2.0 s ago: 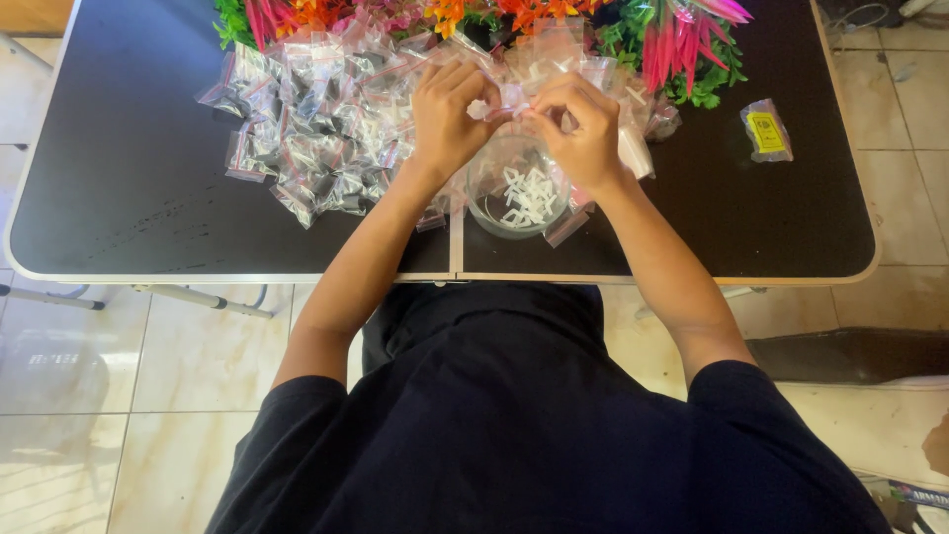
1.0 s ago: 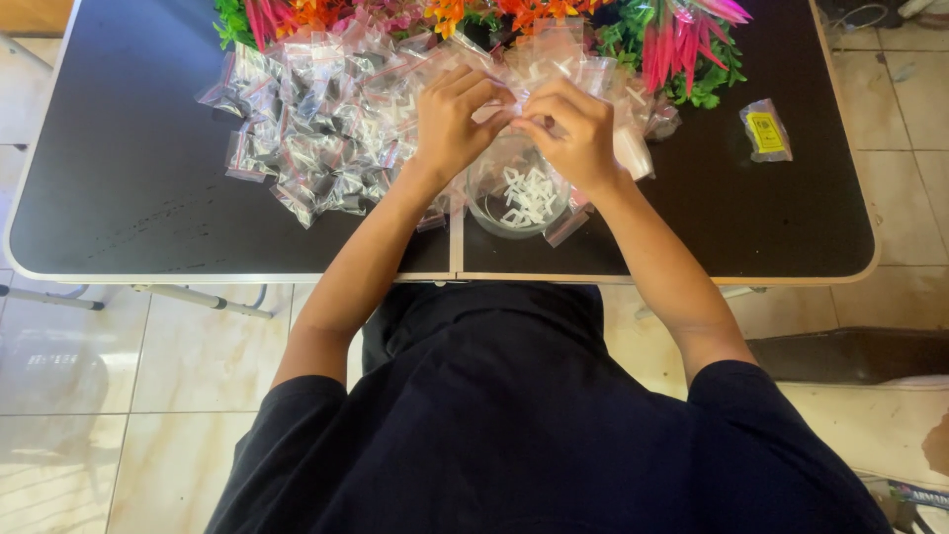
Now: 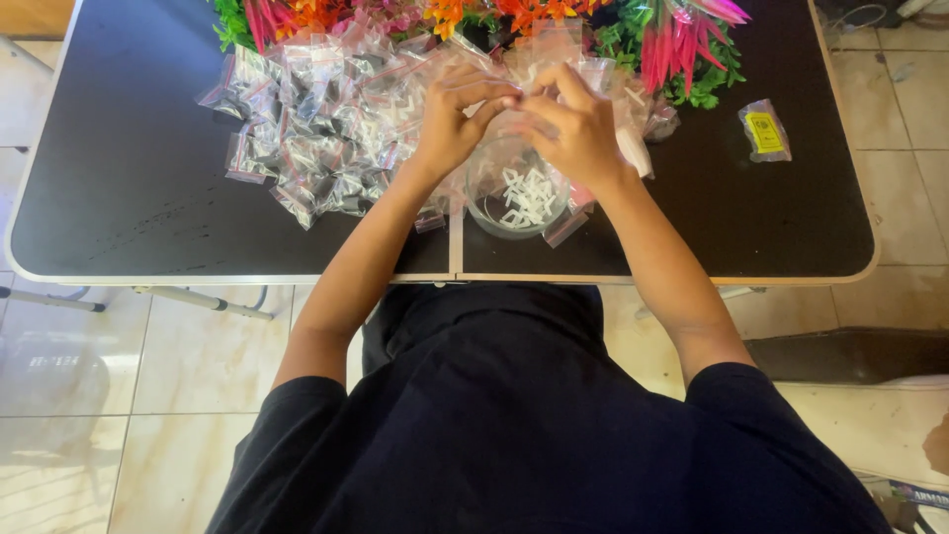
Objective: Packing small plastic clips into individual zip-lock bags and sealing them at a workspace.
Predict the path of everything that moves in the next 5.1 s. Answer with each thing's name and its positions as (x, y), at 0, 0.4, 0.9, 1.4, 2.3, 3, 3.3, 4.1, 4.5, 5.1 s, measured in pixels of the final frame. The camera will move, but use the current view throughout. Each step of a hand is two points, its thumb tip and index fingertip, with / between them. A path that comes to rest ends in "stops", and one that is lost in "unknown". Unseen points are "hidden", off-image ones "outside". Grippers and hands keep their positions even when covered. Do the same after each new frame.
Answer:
small clear zip-lock bag: (515, 113) (521, 115) (523, 108) (526, 110) (524, 123) (520, 123) (507, 111) (502, 109) (462, 70) (459, 78)
left hand: (518, 100)/(521, 96) (530, 115)/(532, 98) (518, 94)/(524, 88) (512, 95)/(511, 90) (525, 112)/(514, 117) (518, 101)/(512, 106) (500, 83)/(495, 89) (492, 77)/(484, 85) (439, 43)/(438, 46) (422, 43)/(432, 46)
right hand: (502, 129)/(516, 106) (510, 121)/(519, 115) (528, 102)/(528, 102) (533, 96)/(544, 63) (524, 113)/(526, 90) (530, 110)/(544, 98) (532, 104)/(552, 98) (535, 104)/(559, 98) (556, 88)/(563, 97) (552, 146)/(534, 108)

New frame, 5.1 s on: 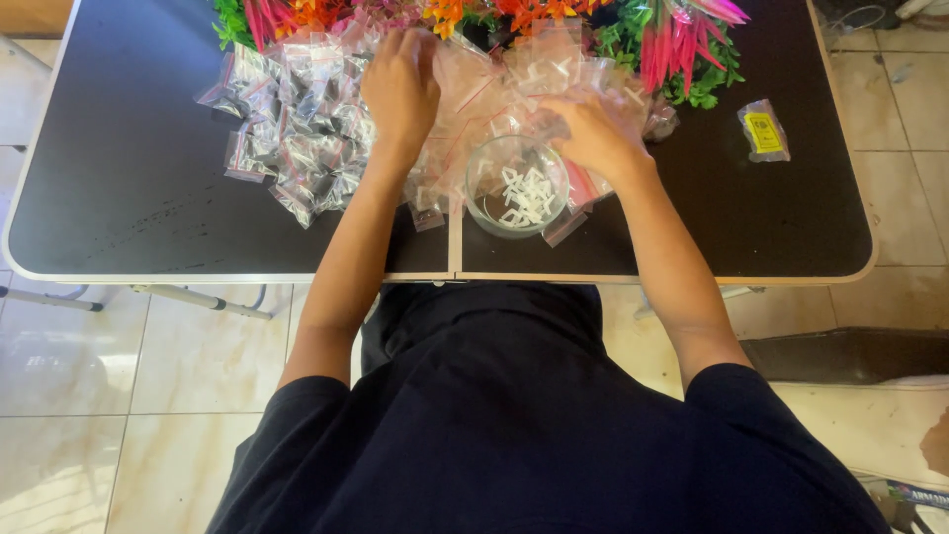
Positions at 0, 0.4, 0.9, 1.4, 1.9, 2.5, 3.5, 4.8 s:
pack of zip-lock bags with yellow label: (595, 172) (595, 172) (595, 172) (595, 172) (601, 168) (600, 169) (564, 121) (517, 88)
left hand: (423, 41)/(432, 45) (397, 86)/(419, 40) (463, 79)/(459, 57) (479, 90)/(474, 73) (487, 87)/(479, 77) (497, 94)/(486, 85) (507, 88)/(512, 93) (497, 79)/(491, 106)
right hand: (552, 145)/(534, 107) (561, 129)/(535, 120) (558, 97)/(551, 99) (558, 99)/(563, 50) (570, 159)/(580, 129) (589, 141)/(583, 146) (569, 82)/(581, 104) (578, 133)/(592, 119)

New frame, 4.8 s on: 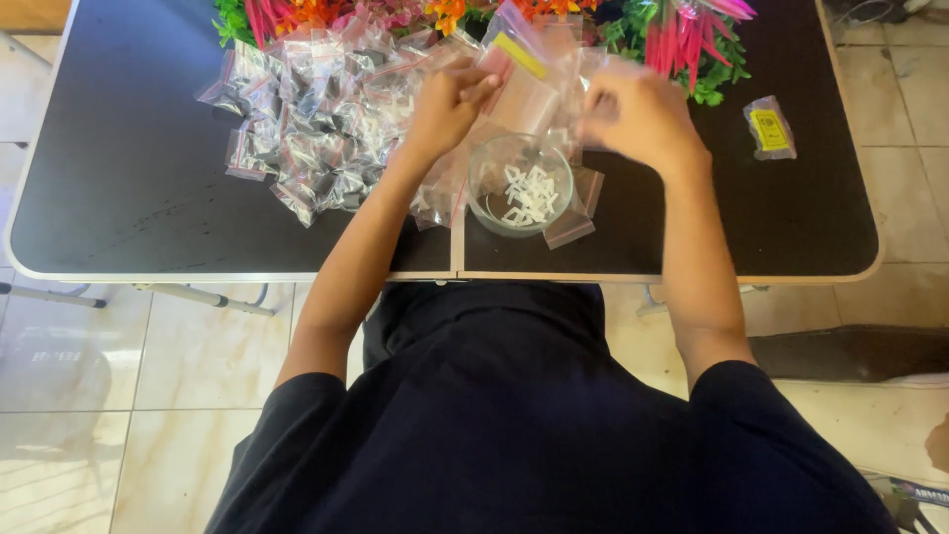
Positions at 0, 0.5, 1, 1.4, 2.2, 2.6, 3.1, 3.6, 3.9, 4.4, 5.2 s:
pack of zip-lock bags with yellow label: (517, 85) (513, 101) (520, 117) (520, 117) (520, 117) (518, 108) (513, 110) (515, 112) (512, 119) (513, 121) (514, 126)
small clear zip-lock bag: (572, 208) (578, 196) (567, 69) (472, 75) hidden hidden hidden hidden hidden hidden hidden
small clear zip-lock bag: hidden hidden hidden hidden hidden hidden hidden hidden hidden (524, 113) (503, 88)
left hand: (497, 76)/(491, 103) (492, 97)/(484, 101) (511, 88)/(493, 38) (471, 54)/(478, 58) (447, 69)/(417, 23) (496, 103)/(476, 44) (486, 94)/(493, 51) (501, 104)/(501, 59) (504, 131)/(509, 59) (515, 133)/(512, 59) (501, 73)/(502, 71)
right hand: (580, 130)/(594, 116) (581, 190)/(579, 189) (581, 77)/(591, 63) (487, 64)/(489, 53) (534, 89)/(537, 81) (533, 62)/(536, 66) (538, 107)/(527, 96) (545, 104)/(511, 75) (530, 112)/(516, 107) (538, 122)/(517, 117) (505, 77)/(516, 80)

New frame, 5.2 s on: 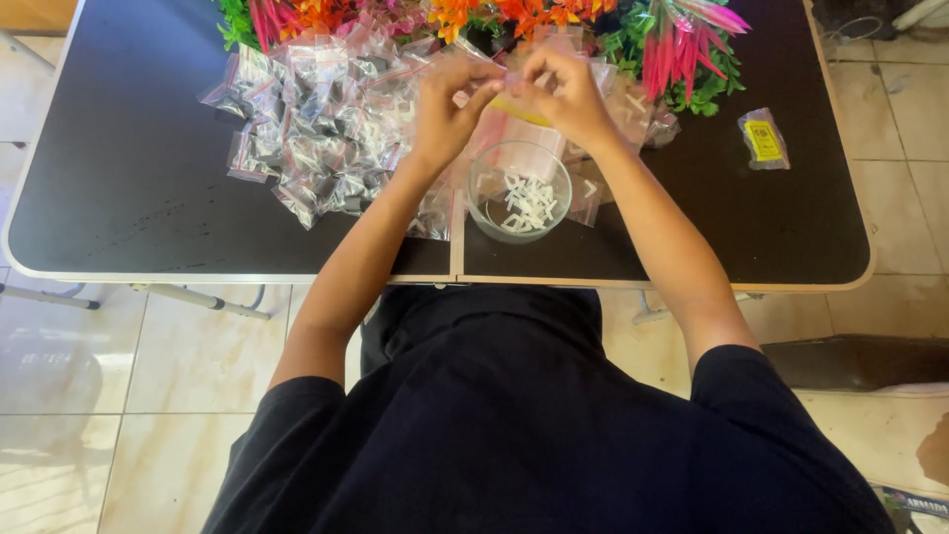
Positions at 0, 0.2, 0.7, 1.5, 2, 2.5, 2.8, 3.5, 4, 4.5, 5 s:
small clear zip-lock bag: (506, 95) (503, 94) (502, 96) (490, 93) (470, 83) (466, 81) (464, 81) (465, 84) (465, 83) (468, 89) (488, 103)
small white plastic clip: hidden hidden hidden hidden hidden hidden hidden hidden hidden (497, 208) (520, 101)
left hand: (504, 81)/(505, 78) (511, 86)/(507, 71) (506, 87)/(505, 83) (504, 84)/(468, 98) (478, 62)/(482, 52) (486, 67)/(467, 76) (483, 63)/(478, 69) (490, 71)/(468, 79) (488, 71)/(469, 77) (492, 74)/(469, 80) (522, 103)/(495, 93)
right hand: (508, 85)/(519, 87) (509, 81)/(510, 87) (509, 86)/(508, 92) (501, 107)/(504, 87) (498, 159)/(503, 162) (508, 216)/(490, 209) (517, 203)/(499, 218) (518, 205)/(500, 219) (504, 203)/(499, 212) (496, 211)/(496, 209) (515, 98)/(529, 96)

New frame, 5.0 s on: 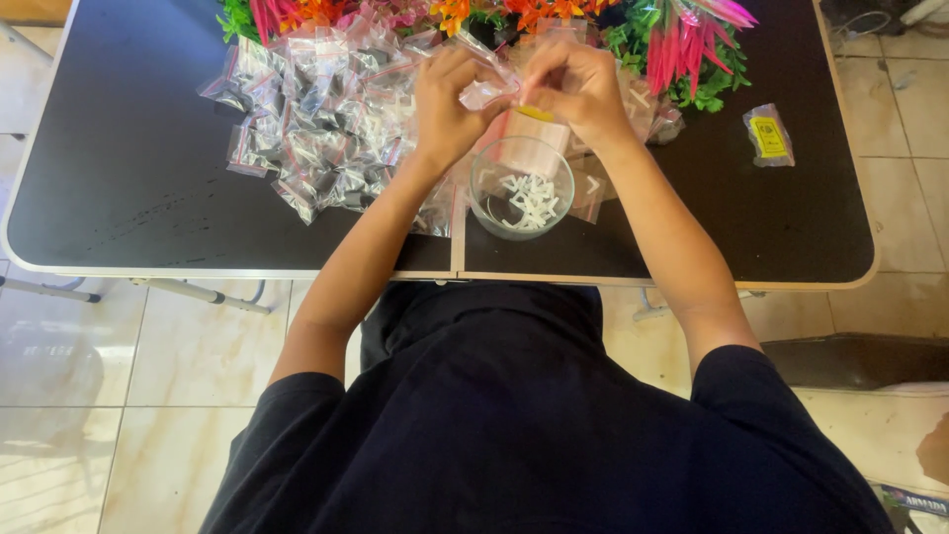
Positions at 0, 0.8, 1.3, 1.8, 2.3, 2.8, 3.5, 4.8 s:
small clear zip-lock bag: (489, 98) (492, 101) (492, 92) (503, 90) (504, 87) (520, 108) (518, 114) (499, 104)
left hand: (524, 99)/(497, 88) (526, 98)/(500, 88) (509, 79)/(509, 78) (503, 72)/(499, 70) (488, 60)/(487, 67) (514, 82)/(506, 87) (513, 88)/(507, 94) (498, 75)/(493, 83)
right hand: (517, 93)/(531, 92) (503, 95)/(515, 90) (516, 92)/(518, 44) (529, 70)/(529, 42) (531, 68)/(533, 38) (518, 82)/(518, 54) (512, 91)/(509, 63) (516, 86)/(544, 70)

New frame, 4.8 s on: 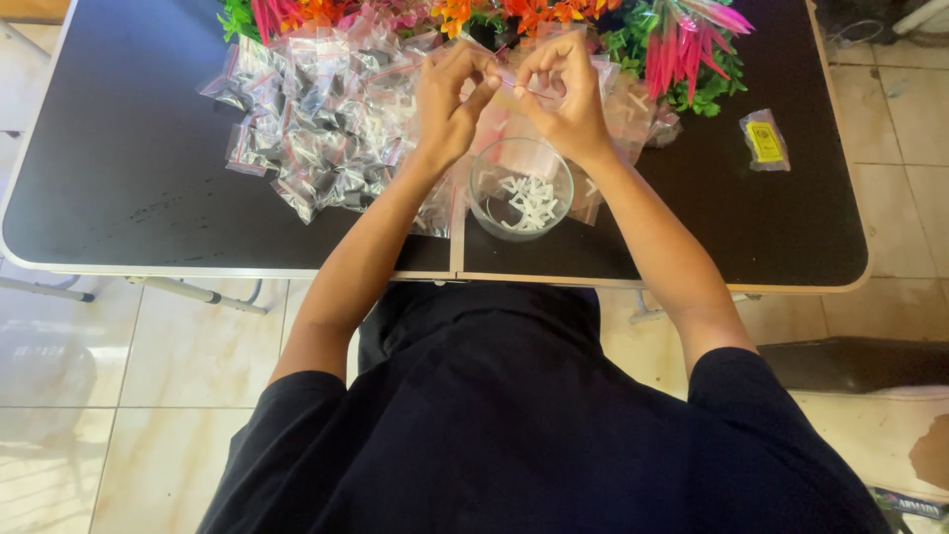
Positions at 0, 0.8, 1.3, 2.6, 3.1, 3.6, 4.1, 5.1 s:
small clear zip-lock bag: (500, 104) (493, 95) (491, 94) (455, 89) (455, 89) hidden hidden hidden
left hand: (499, 75)/(494, 82) (475, 60)/(470, 72) (470, 60)/(466, 70) (398, 36)/(361, 4) (428, 33)/outside (507, 100)/(495, 42) (492, 101)/(507, 62) (510, 115)/(524, 80)
right hand: (517, 86)/(545, 70) (526, 79)/(558, 69) (527, 79)/(563, 68) (532, 101)/(529, 87) (537, 105)/(533, 105) (529, 90)/(534, 90) (538, 97)/(517, 104) (534, 133)/(524, 122)

